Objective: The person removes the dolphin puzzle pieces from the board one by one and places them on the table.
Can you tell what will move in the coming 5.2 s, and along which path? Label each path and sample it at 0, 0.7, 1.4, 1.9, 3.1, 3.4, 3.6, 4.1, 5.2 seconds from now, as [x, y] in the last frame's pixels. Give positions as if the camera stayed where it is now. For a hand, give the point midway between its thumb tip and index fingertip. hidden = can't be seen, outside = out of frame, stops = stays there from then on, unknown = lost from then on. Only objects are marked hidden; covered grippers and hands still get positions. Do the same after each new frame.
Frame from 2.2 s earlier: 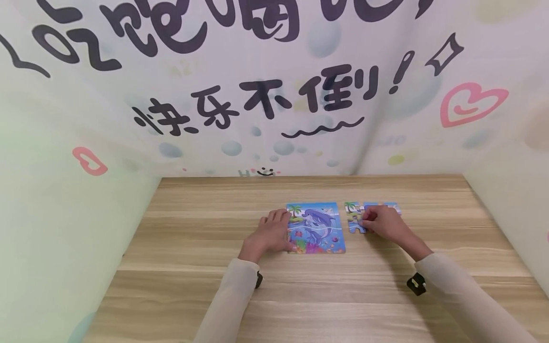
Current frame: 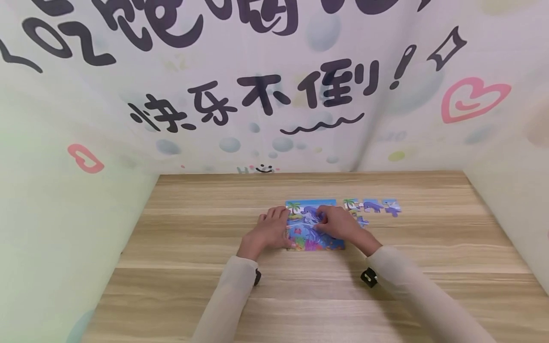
puzzle piece with dolphin face: [311, 223] [312, 223] [312, 221] [312, 221] [335, 218] [348, 220] [355, 220] [372, 223] [377, 223]
right hand: [315, 222] [314, 222] [313, 220] [314, 221] [335, 214] [349, 215] [356, 216] [373, 218] [377, 221]

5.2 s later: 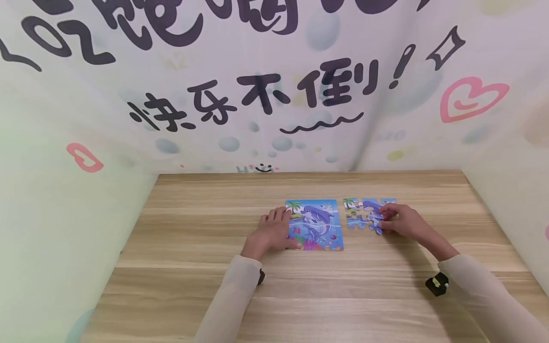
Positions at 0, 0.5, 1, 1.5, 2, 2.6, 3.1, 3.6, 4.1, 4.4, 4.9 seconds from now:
blue sea edge puzzle piece: [332, 222] [332, 222] [332, 222] [332, 222] [332, 222] [330, 222] [324, 221] [332, 221] [347, 222] [355, 222] [372, 222]
right hand: [376, 220] [376, 221] [374, 217] [344, 222] [328, 225] [326, 225] [325, 217] [335, 216] [350, 217] [359, 215] [376, 216]

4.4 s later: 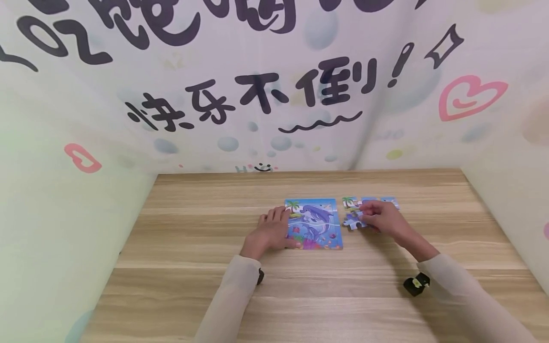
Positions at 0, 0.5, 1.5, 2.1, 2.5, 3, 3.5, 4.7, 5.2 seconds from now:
blue sea edge puzzle piece: [354, 221] [371, 221] [395, 219] [393, 219] [393, 219] stops
right hand: [358, 214] [375, 215] [398, 216] [399, 219] [399, 220] [384, 216] [347, 220] [300, 231] [303, 230]

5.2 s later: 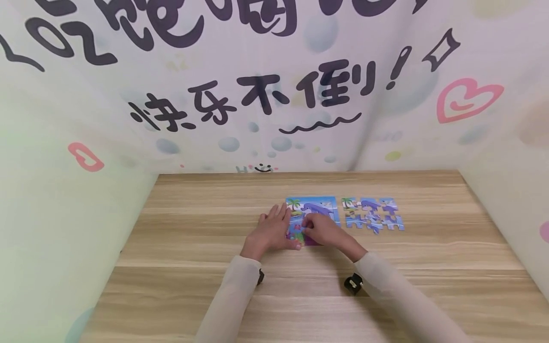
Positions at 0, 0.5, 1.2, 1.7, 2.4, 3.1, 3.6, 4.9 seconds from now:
corner puzzle piece with pink fish and green coral: [297, 232] [298, 231] [313, 229] [339, 235] [358, 239] stops
right hand: [302, 230] [303, 228] [318, 221] [343, 228] [361, 232] [359, 234] [337, 227] [316, 232]

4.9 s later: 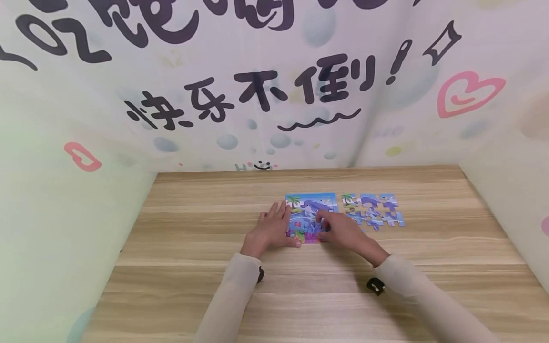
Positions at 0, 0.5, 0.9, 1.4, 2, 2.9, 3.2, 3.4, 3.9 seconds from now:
puzzle piece with purple coral: [314, 232] [318, 229] [336, 226] [359, 229] [377, 234] [380, 237] stops
right hand: [316, 229] [323, 223] [342, 220] [364, 223] [382, 229] [382, 233] [382, 233] [382, 232] [370, 226]

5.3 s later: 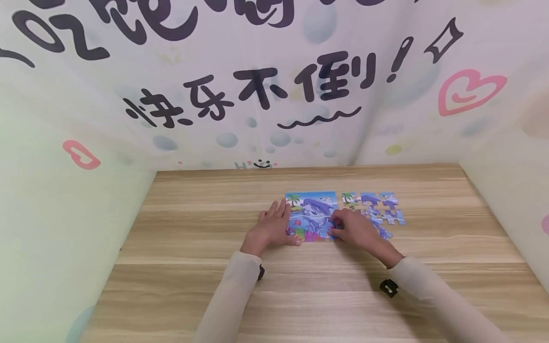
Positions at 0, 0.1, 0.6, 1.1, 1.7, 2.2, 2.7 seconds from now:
blue corner puzzle piece with red fish: [329, 231] [328, 230] [328, 229] [339, 226] [362, 227] [383, 231] hidden
right hand: [328, 228] [328, 228] [330, 226] [343, 220] [366, 221] [384, 225] unknown

